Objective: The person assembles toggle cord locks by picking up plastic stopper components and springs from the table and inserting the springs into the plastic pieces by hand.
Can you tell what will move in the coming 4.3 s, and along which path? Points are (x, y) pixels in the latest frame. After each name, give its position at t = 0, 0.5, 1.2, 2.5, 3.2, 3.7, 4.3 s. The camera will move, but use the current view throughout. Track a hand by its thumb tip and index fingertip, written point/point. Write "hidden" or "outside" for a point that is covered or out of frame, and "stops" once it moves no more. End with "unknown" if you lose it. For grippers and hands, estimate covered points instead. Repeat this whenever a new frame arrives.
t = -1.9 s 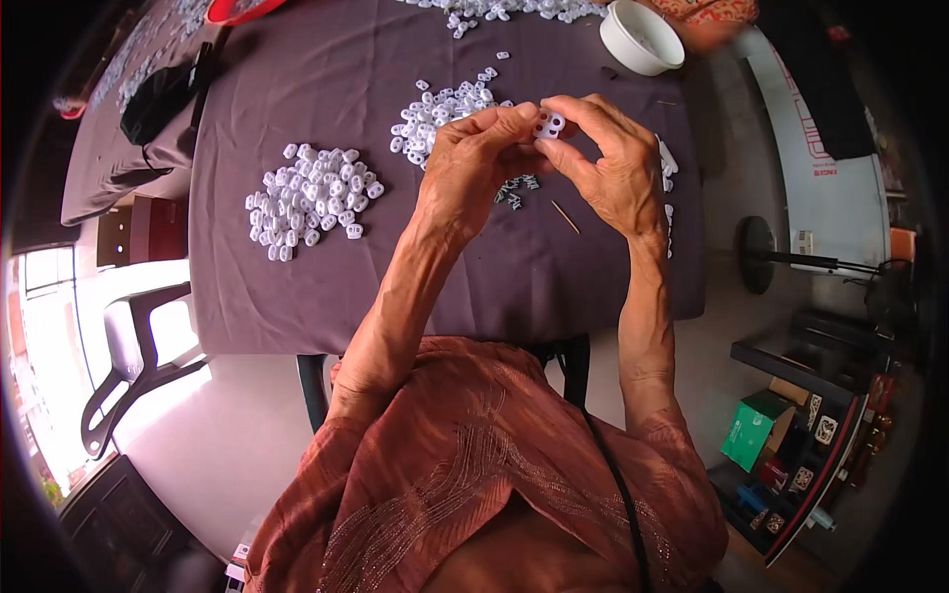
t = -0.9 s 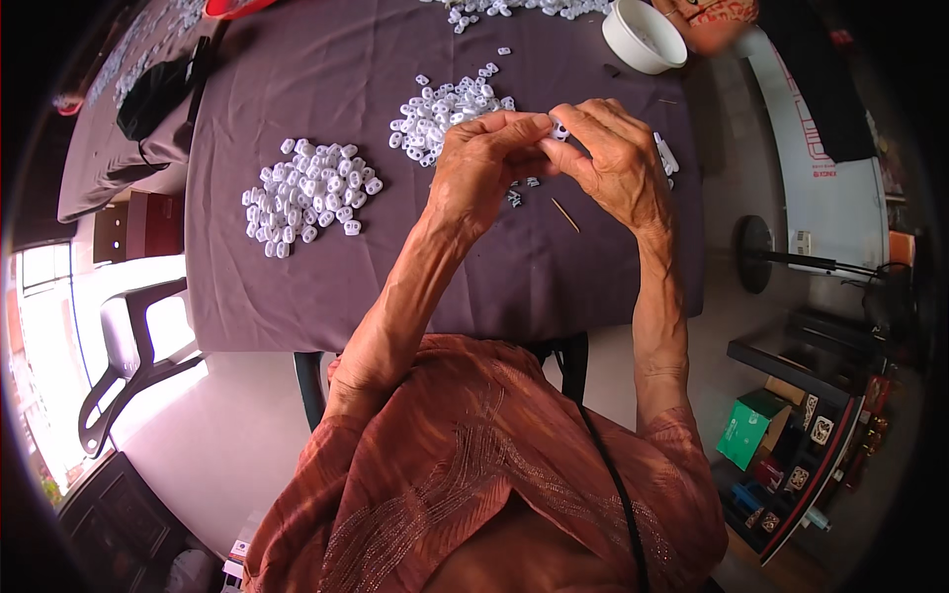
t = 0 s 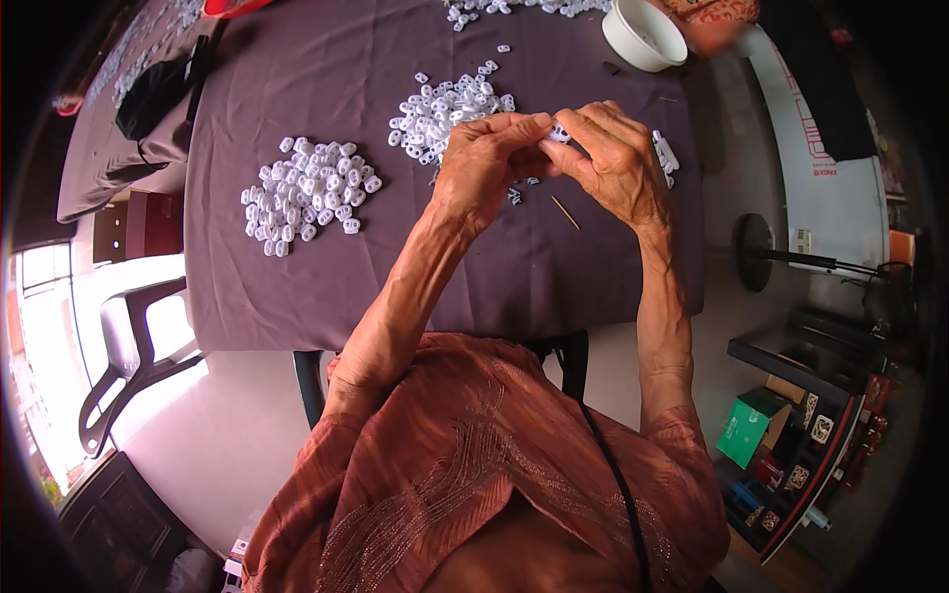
white plastic cord lock: (559, 133) (559, 138) (458, 106) hidden hidden hidden hidden
small metal spring: hidden hidden hidden hidden hidden (450, 203) (501, 153)
left hand: (539, 115)/(551, 129) (541, 120)/(552, 134) (442, 94)/(454, 104) (494, 129)/(499, 133) (442, 126)/(446, 125) (438, 131)/(444, 131) (492, 161)/(497, 157)
right hand: (549, 148)/(571, 132) (553, 146)/(561, 124) (554, 149)/(556, 135) (528, 147)/(528, 143) (517, 203)/(518, 193) (456, 227)/(457, 221) (510, 158)/(512, 159)

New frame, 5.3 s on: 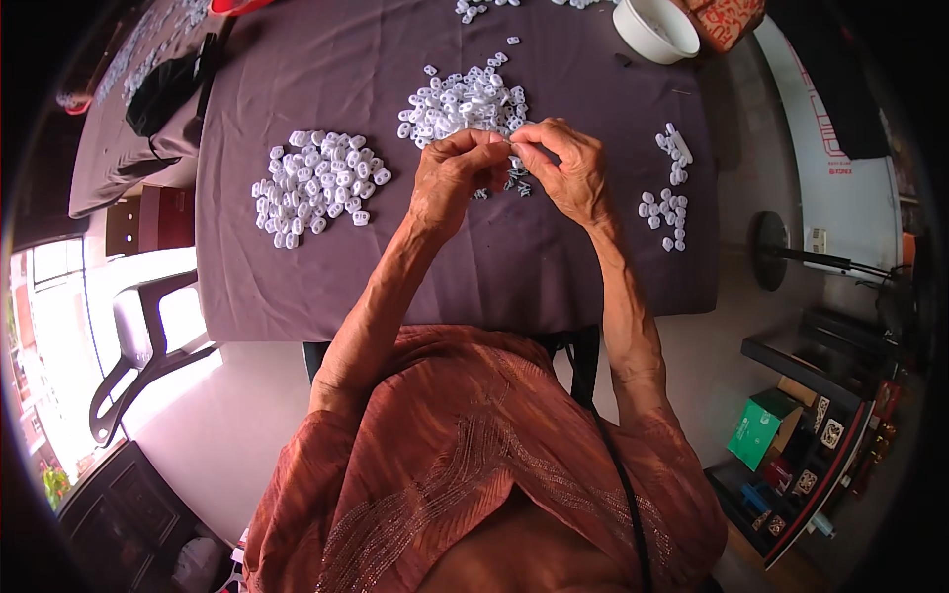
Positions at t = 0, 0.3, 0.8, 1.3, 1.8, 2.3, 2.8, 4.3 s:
white plastic cord lock plunger: hidden hidden hidden hidden (492, 105) (551, 82) (557, 87) (556, 96)
small metal spring: (507, 141) (511, 141) (513, 136) (514, 132) (516, 127) (566, 89) (569, 95) (570, 101)
left hand: (498, 144)/(504, 151) (501, 144)/(506, 150) (505, 144)/(510, 147) (486, 153)/(483, 155) (475, 108)/(490, 108) (536, 87)/(549, 79) (540, 92)/(546, 82) (554, 103)/(558, 97)
right hand: (518, 146)/(520, 135) (520, 144)/(523, 135) (520, 139)/(522, 144) (526, 151)/(527, 147) (528, 130)/(527, 123) (583, 97)/(582, 90) stops

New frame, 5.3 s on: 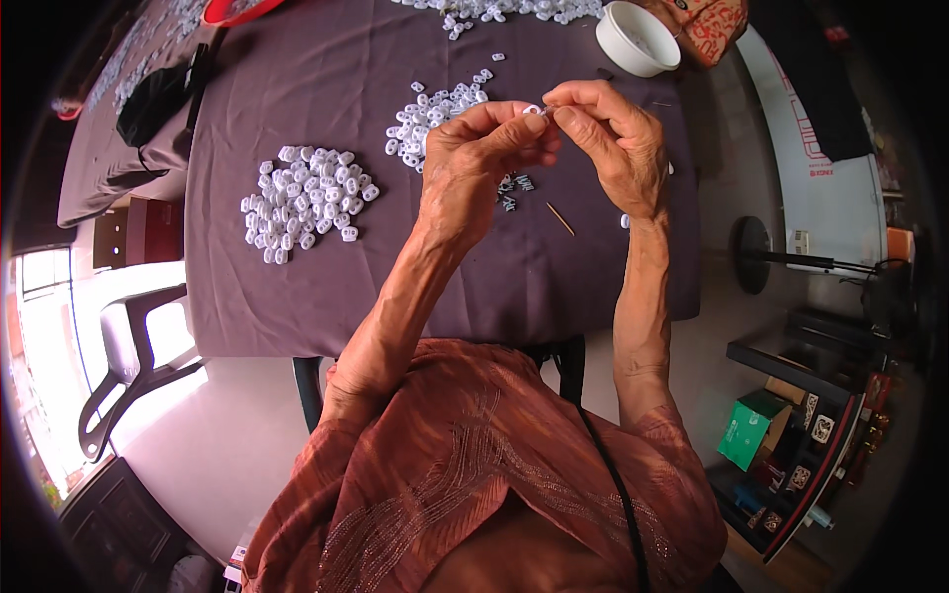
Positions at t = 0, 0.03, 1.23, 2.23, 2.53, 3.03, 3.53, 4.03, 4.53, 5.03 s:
white plastic cord lock plunger: (532, 111) (530, 110) (440, 78) (438, 77) (445, 80) (449, 80) (464, 91) (496, 103) (492, 100) (487, 104)
small metal spring: hidden hidden hidden hidden hidden hidden (512, 138) (526, 115) (514, 110) (515, 112)
left hand: (534, 115)/(542, 117) (533, 114)/(541, 116) (434, 83)/(445, 80) (435, 81)/(441, 80) (438, 85)/(452, 83) (443, 86)/(457, 84) (464, 93)/(471, 98) (497, 108)/(504, 110) (496, 110)/(498, 104) (495, 113)/(491, 107)
right hand: (564, 107)/(554, 97) (562, 107)/(553, 98) (518, 147)/(516, 146) (490, 170)/(491, 169) (502, 166)/(503, 163) (504, 193)/(507, 193) (522, 142)/(512, 133) (539, 110)/(532, 87) (524, 114)/(519, 80) (529, 107)/(527, 90)

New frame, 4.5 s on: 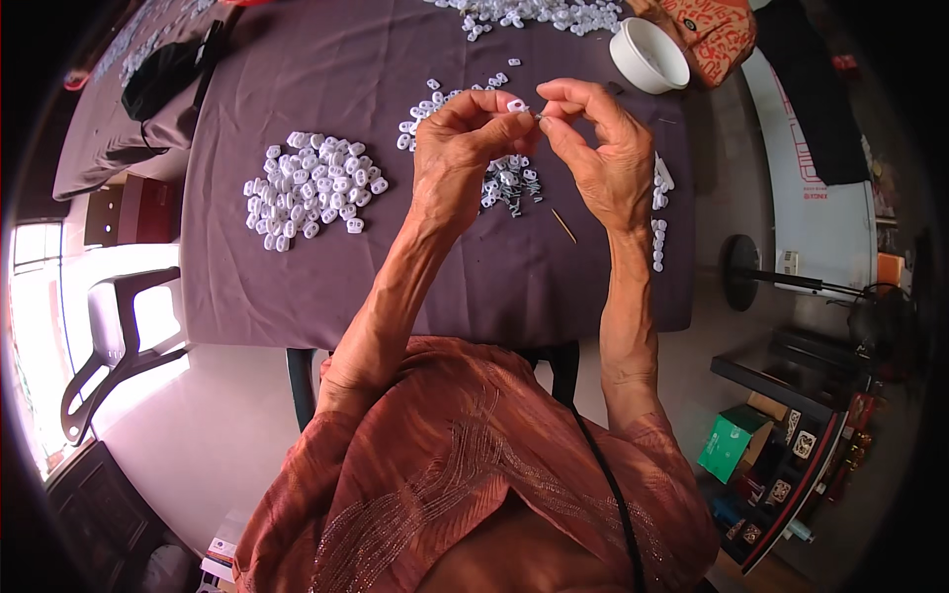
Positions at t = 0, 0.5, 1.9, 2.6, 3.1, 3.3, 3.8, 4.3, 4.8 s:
white plastic cord lock plunger: (516, 105) (511, 108) (537, 116) (546, 122) (538, 120) (532, 115) (454, 78) (458, 78) (504, 102)
small metal spring: (537, 117) (537, 119) (555, 120) (557, 124) (548, 119) (534, 110) (499, 89) (466, 71) (512, 97)
left hand: (519, 115)/(521, 109) (517, 118)/(514, 112) (538, 123)/(544, 121) (552, 131)/(551, 132) (545, 130)/(546, 131) (531, 122)/(539, 123) (444, 81)/(456, 77) (450, 81)/(464, 80) (500, 103)/(506, 103)
right hand: (546, 122)/(545, 88) (552, 115)/(550, 99) (580, 123)/(574, 115) (571, 121)/(566, 116) (562, 119)/(558, 113) (555, 116)/(549, 104) (534, 147)/(529, 142) (503, 153)/(505, 151) (561, 119)/(550, 95)

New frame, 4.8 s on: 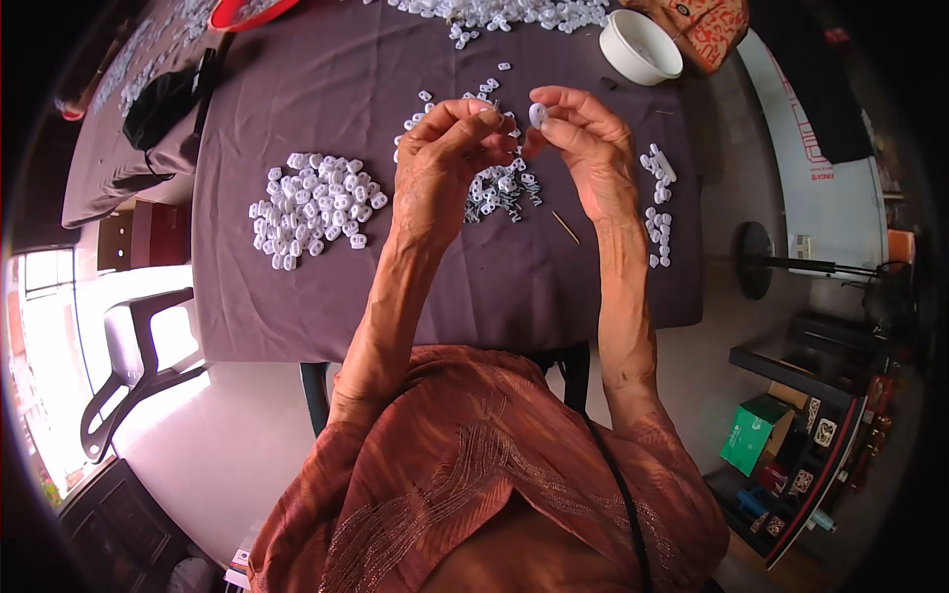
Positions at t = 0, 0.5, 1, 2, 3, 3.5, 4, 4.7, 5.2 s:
white plastic cord lock plunger: (488, 110) (507, 119) (516, 122) (537, 123) (530, 125) stops
small metal spring: (495, 104) (517, 113) (525, 119) (550, 120) (539, 120) hidden hidden hidden hidden
white plastic cord lock housing: (537, 114) (547, 113) (539, 115) (562, 110) (548, 110) (547, 114) (545, 113) (546, 114) (534, 116)
left hand: (484, 111)/(490, 110) (506, 120)/(514, 122) (514, 125)/(519, 127) (533, 127)/(541, 131) (531, 128)/(538, 130) (532, 129)/(537, 130) (529, 130)/(534, 130) (532, 129)/(536, 125) (526, 123)/(529, 121)
right hand: (548, 121)/(535, 97) (555, 122)/(545, 92) (546, 115)/(547, 107) (578, 110)/(569, 97) (565, 111)/(557, 96) (564, 115)/(557, 101) (563, 115)/(553, 100) (565, 115)/(554, 101) (552, 116)/(546, 107)

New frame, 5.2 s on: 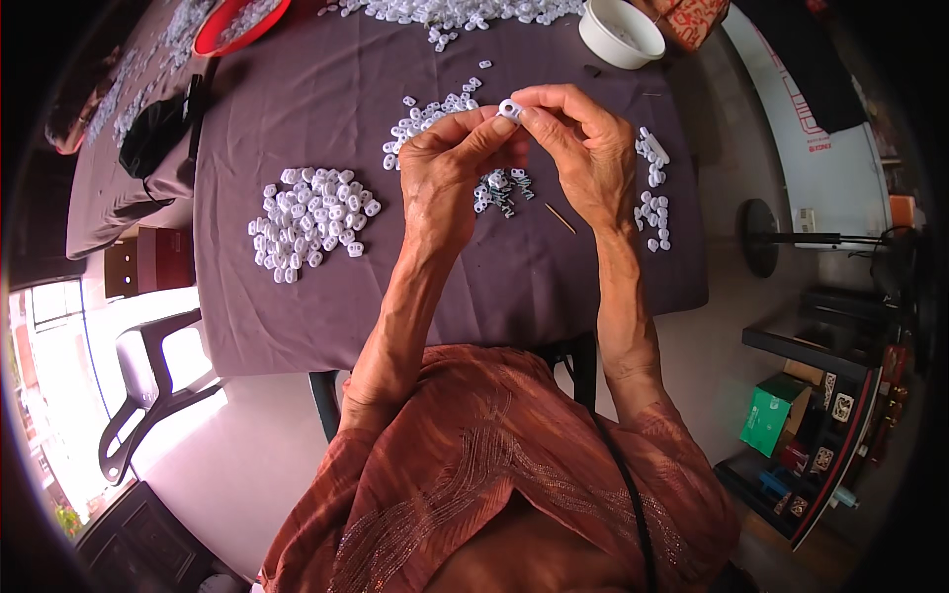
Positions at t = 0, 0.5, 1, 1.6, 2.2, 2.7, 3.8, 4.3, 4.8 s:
white plastic cord lock plunger: (503, 117) (505, 121) (516, 130) (519, 137) (520, 140) (522, 143) hidden hidden hidden
white plastic cord lock housing: (510, 110) (511, 112) (520, 121) (524, 131) (526, 135) (527, 140) (532, 148) (529, 147) hidden
left hand: (502, 118)/(507, 116) (489, 117)/(504, 118) (488, 113)/(511, 120) (501, 122)/(512, 129) (502, 125)/(512, 130) (504, 125)/(516, 134) (509, 133)/(518, 140) (507, 134)/(517, 139) (371, 132)/(376, 131)
right hand: (527, 108)/(521, 100) (510, 134)/(517, 99) (519, 142)/(523, 104) (518, 148)/(525, 113) (522, 150)/(528, 122) (526, 150)/(545, 143) (524, 157)/(543, 149) (523, 163)/(536, 141) (536, 147)/(536, 140)

